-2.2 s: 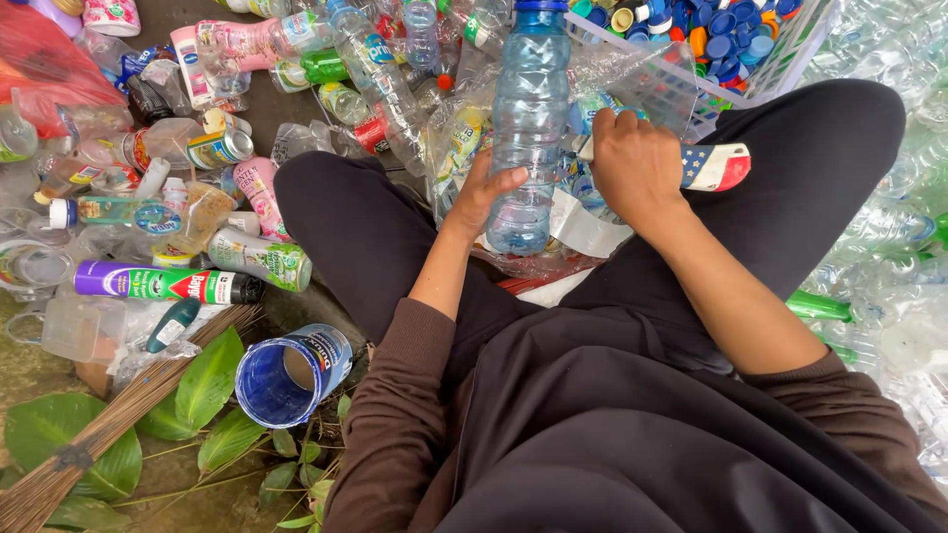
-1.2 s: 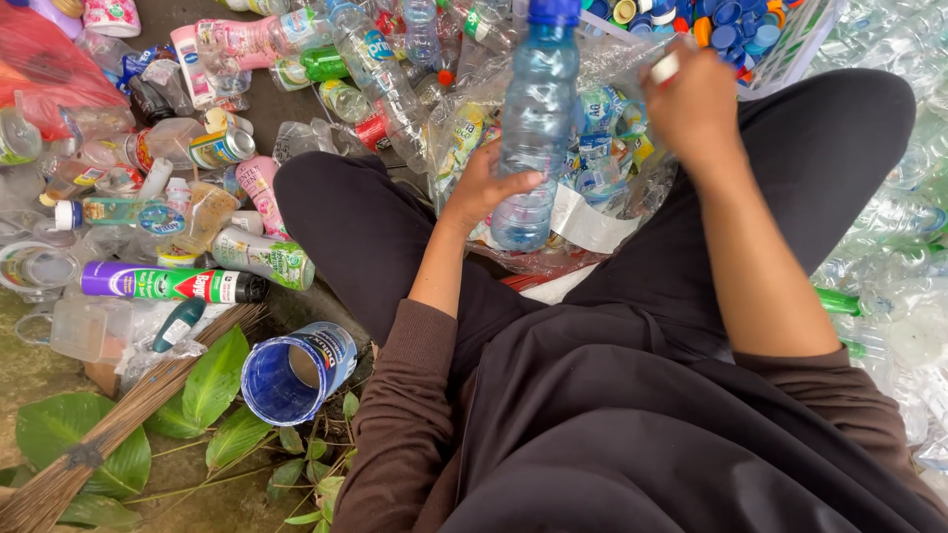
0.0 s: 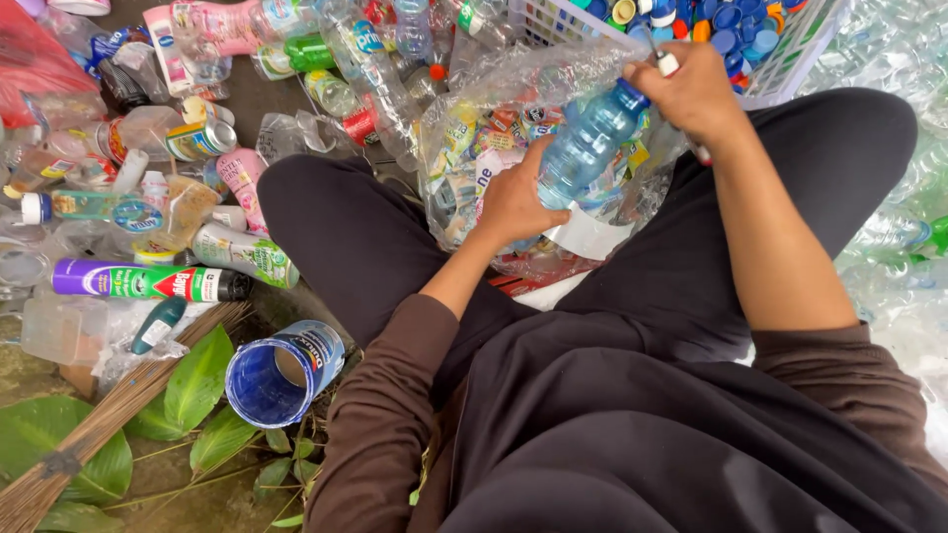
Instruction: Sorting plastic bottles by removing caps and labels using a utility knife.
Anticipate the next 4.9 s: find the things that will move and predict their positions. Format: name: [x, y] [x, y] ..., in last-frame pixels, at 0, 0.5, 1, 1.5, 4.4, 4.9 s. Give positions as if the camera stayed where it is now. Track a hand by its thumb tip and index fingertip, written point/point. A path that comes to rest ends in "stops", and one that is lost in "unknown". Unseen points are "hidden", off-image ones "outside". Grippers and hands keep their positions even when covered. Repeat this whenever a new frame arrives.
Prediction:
blue-tinted plastic bottle: [584, 151] [550, 132] [544, 89] [542, 141] hidden hidden
red, white and blue utility knife: [675, 89] [728, 73] [597, 195] [611, 207] hidden hidden
large clear bottle with light blue cap: [373, 77] [373, 77] [373, 77] [373, 77] [372, 43] [419, 5]
blue Prima bottle label: [364, 37] [364, 37] [364, 37] [364, 37] [372, 26] [407, 50]
left hand: [562, 216]/[552, 137] [541, 186]/[552, 156] [566, 142]/[543, 108] [542, 97]/[532, 95] [426, 96]/[394, 112] [400, 26]/outside
right hand: [633, 75]/[644, 83] outside [540, 185]/[564, 156] [552, 200]/[569, 194] unknown

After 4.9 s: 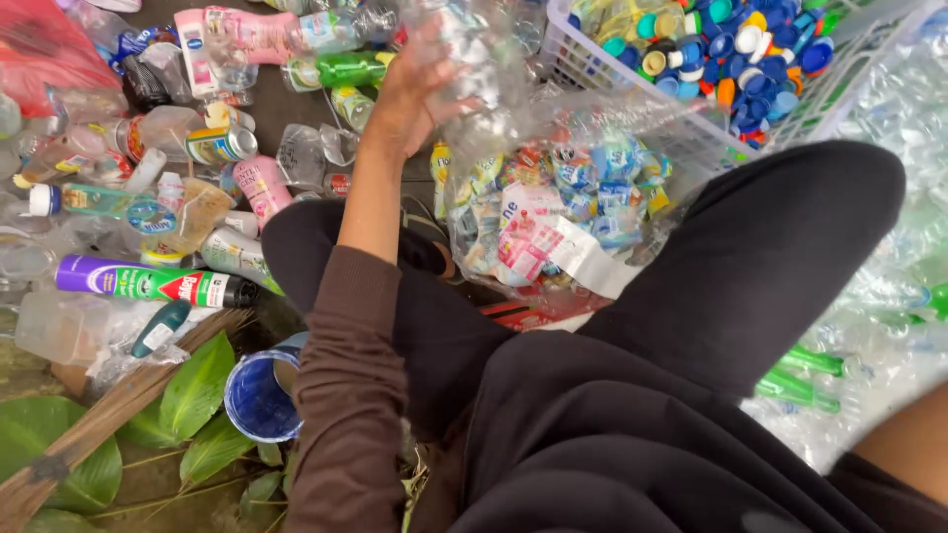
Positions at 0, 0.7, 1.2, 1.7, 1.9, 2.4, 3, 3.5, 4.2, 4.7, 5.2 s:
red, white and blue utility knife: hidden [606, 242] [583, 236] [594, 299] [603, 287] [604, 231] [682, 189] [625, 218] [650, 202] [717, 171] [810, 135]
large clear bottle with light blue cap: [467, 59] [532, 208] [531, 210] [531, 212] [534, 212] [545, 215] [546, 219] [560, 221] [564, 206] [547, 217] [528, 227]
blue Prima bottle label: [442, 83] [547, 184] [543, 183] [548, 185] [547, 180] [559, 185] [608, 152] [576, 169] [588, 156] [650, 144] [744, 86]
left hand: [445, 75]/[440, 18] [543, 188]/[507, 132] [545, 182]/[510, 126] [535, 181]/[504, 122] [529, 174]/[509, 122] [534, 191]/[514, 123] [496, 175]/[515, 161] [511, 176]/[522, 155] [585, 220]/[503, 144] [549, 225]/[552, 156] [512, 235]/[538, 151]
right hand: outside/[929, 107] [594, 208]/[607, 199] [571, 213]/[586, 212] [576, 277]/[593, 272] [583, 263]/[598, 256] [564, 208]/[596, 203] [675, 159]/[686, 155] [618, 183]/[621, 149] [625, 170]/[636, 166] [690, 141]/[706, 142] [824, 86]/[848, 83]

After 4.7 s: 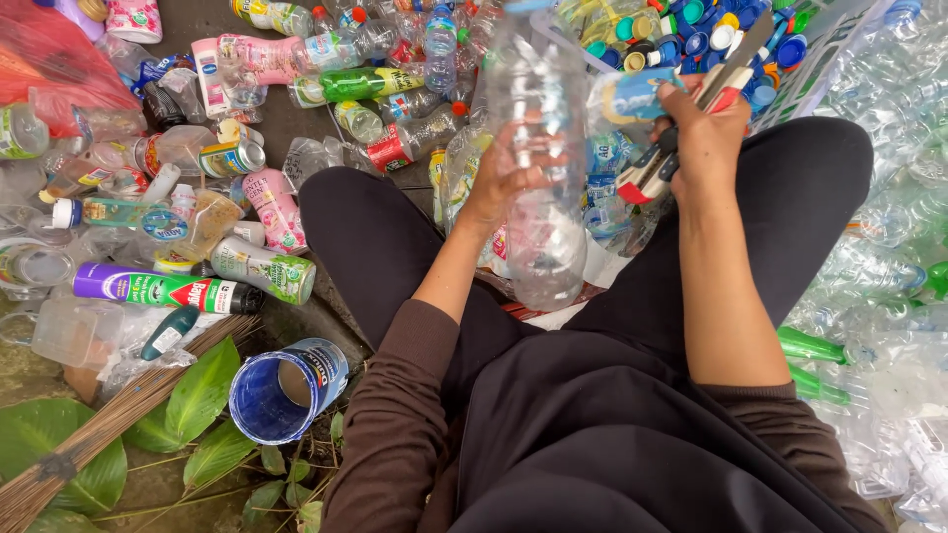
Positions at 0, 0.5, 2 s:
red, white and blue utility knife: [692, 116] [779, 92] [687, 57]
large clear bottle with light blue cap: [539, 155] [520, 162] [541, 131]
blue Prima bottle label: [630, 98] [714, 54] [618, 138]
left hand: [543, 175]/[543, 118] [509, 183]/[530, 113] [569, 173]/[519, 99]
right hand: [665, 91]/[680, 90] [785, 46]/[806, 42] [652, 21]/[657, 47]

